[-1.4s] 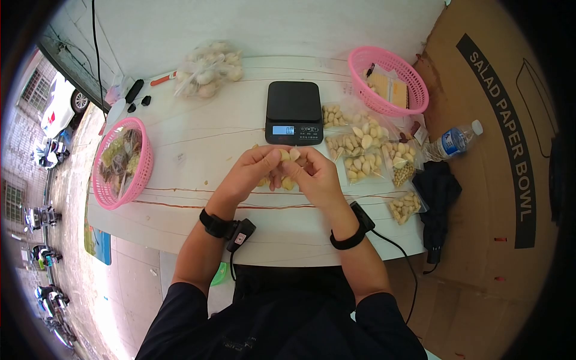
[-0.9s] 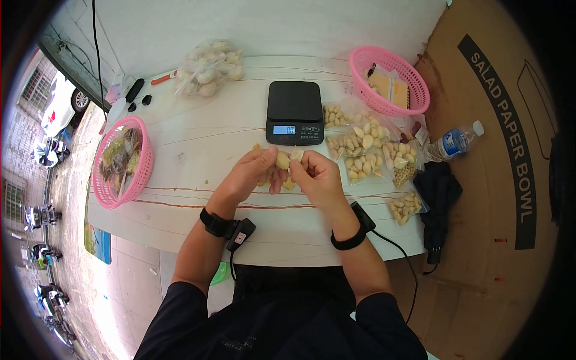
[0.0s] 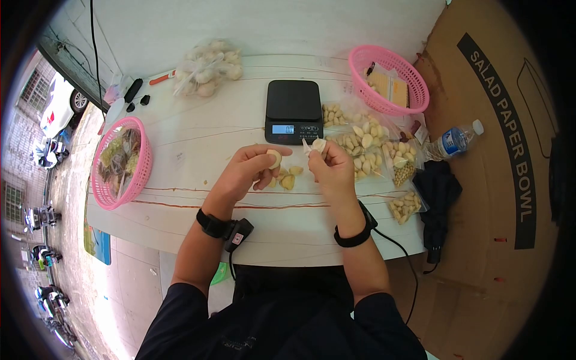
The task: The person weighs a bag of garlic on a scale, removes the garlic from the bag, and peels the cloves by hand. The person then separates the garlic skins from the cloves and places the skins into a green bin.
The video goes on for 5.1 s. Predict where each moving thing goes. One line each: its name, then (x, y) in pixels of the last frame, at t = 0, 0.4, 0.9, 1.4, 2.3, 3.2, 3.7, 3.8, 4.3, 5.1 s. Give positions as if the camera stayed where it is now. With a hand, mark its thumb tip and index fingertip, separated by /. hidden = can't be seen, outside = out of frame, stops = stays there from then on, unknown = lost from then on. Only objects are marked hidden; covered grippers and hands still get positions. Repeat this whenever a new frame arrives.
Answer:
peeled garlic clove: (274, 158) (280, 155) (283, 162) (287, 167) (281, 153) hidden hidden hidden (280, 151) (280, 151)
papery garlic skin: (317, 146) (310, 146) (301, 157) (306, 156) (306, 146) (298, 148) (292, 147) (292, 149) (185, 217) hidden
left hand: (273, 157)/(287, 156) (279, 157)/(288, 149) (283, 167)/(284, 147) (285, 173)/(287, 148) (281, 161)/(286, 148) (286, 146)/(294, 142) (290, 147)/(293, 159) (287, 148)/(290, 160) (182, 218)/(186, 229) (175, 261)/(179, 263)
right hand: (306, 152)/(316, 164) (303, 153)/(312, 166) (289, 164)/(295, 164) (294, 159)/(297, 165) (306, 149)/(301, 157) (300, 151)/(295, 150) (290, 163)/(285, 142) (289, 165)/(284, 143) (296, 166)/(295, 155) (303, 160)/(300, 150)

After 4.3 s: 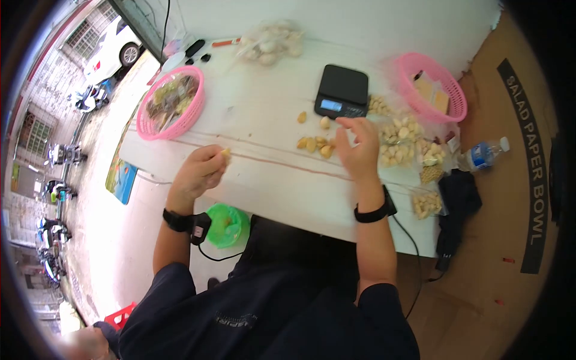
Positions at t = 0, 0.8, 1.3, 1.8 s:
left hand: (223, 154)/(223, 165) (194, 211)/(197, 215) (193, 149)/(185, 130) (318, 141)/(323, 131)
right hand: (338, 132)/(339, 123) (345, 130)/(344, 121) (351, 133)/(353, 121) (340, 146)/(341, 138)

